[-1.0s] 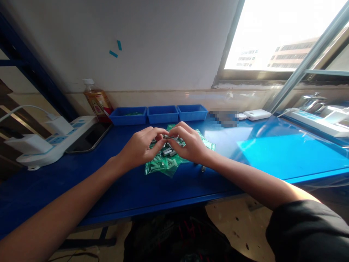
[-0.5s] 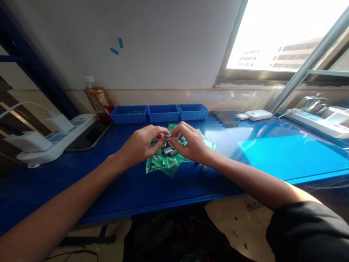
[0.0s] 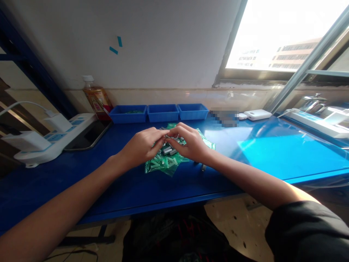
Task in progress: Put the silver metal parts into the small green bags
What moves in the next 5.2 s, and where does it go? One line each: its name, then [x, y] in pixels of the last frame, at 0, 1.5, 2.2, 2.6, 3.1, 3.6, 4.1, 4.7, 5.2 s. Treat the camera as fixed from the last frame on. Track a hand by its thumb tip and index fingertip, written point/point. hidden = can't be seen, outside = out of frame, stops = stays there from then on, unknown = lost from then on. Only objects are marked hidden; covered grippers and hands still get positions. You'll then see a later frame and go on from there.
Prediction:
small silver metal part: hidden hidden hidden [148, 132] [165, 132] stops
left hand: [164, 141]/[170, 134] [138, 130]/[143, 130] [144, 137]/[145, 137] [149, 134]/[149, 130] [164, 134]/[157, 131] [163, 136]/[165, 128] [161, 136]/[164, 130] [162, 138]/[165, 128] [160, 137]/[163, 130]
right hand: [168, 139]/[170, 138] [186, 124]/[187, 117] [178, 135]/[177, 130] [176, 136]/[174, 129] [168, 135]/[168, 133] stops

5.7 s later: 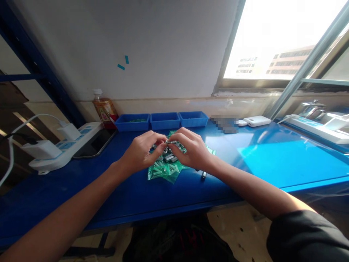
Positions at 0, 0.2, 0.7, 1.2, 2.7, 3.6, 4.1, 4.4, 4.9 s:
left hand: [164, 146]/[167, 141] [165, 148]/[168, 139] [167, 145]/[167, 143] [167, 149]/[169, 144] [149, 147]/[149, 146] [172, 146]/[170, 139] [169, 150]/[170, 145] [171, 147]/[171, 147] [172, 151]/[171, 145]

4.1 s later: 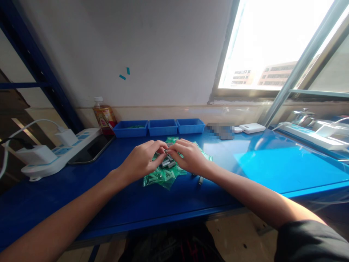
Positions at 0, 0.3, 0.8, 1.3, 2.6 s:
left hand: [165, 156]/[166, 151] [167, 152]/[167, 152] [168, 156]/[167, 150] [166, 152]/[166, 154] [149, 136]/[151, 132]
right hand: [169, 152]/[169, 153] [169, 153]/[168, 150] [170, 151]/[170, 154] [170, 153]/[169, 152] [178, 133]/[178, 119]

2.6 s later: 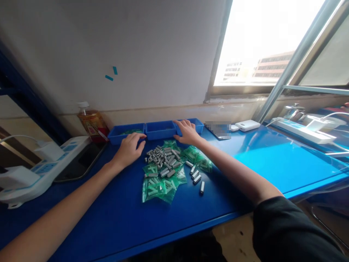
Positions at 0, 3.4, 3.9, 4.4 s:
left hand: [145, 143]/[146, 138] [152, 159]/[154, 150] [152, 161]/[155, 151] [151, 156]/[151, 151]

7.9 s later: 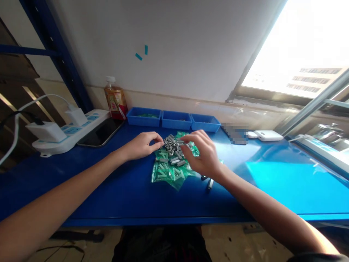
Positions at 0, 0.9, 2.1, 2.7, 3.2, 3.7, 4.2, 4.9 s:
left hand: [164, 144]/[163, 144] [172, 154]/[171, 150] [169, 155]/[170, 150] [172, 156]/[172, 149] [171, 153]/[171, 151] [163, 148]/[168, 146] [156, 154]/[157, 154] [157, 156]/[156, 156]

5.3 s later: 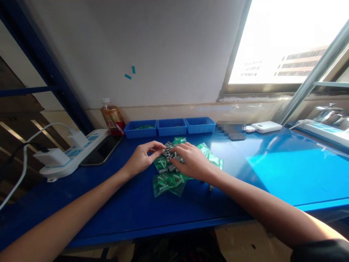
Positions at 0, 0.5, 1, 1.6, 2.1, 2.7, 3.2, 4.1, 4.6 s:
small silver metal part: [165, 149] [171, 157] [170, 157] [169, 156] [169, 155] hidden hidden hidden hidden
small green plastic bag: [160, 164] [160, 164] [160, 164] [160, 164] [160, 164] [160, 164] [160, 166] [158, 166] [157, 150]
left hand: [165, 152]/[166, 150] [171, 157]/[169, 157] [172, 161]/[170, 155] [170, 155]/[166, 159] [168, 158]/[168, 155] [161, 154]/[159, 156] [161, 164]/[156, 159] [156, 161]/[151, 163] [154, 148]/[152, 144]
right hand: [171, 160]/[172, 155] [173, 159]/[171, 159] [173, 157]/[174, 157] [172, 158]/[171, 157] [172, 156]/[171, 157] [180, 140]/[177, 140] [190, 139]/[190, 138] [170, 164]/[170, 159] [168, 161]/[169, 160]

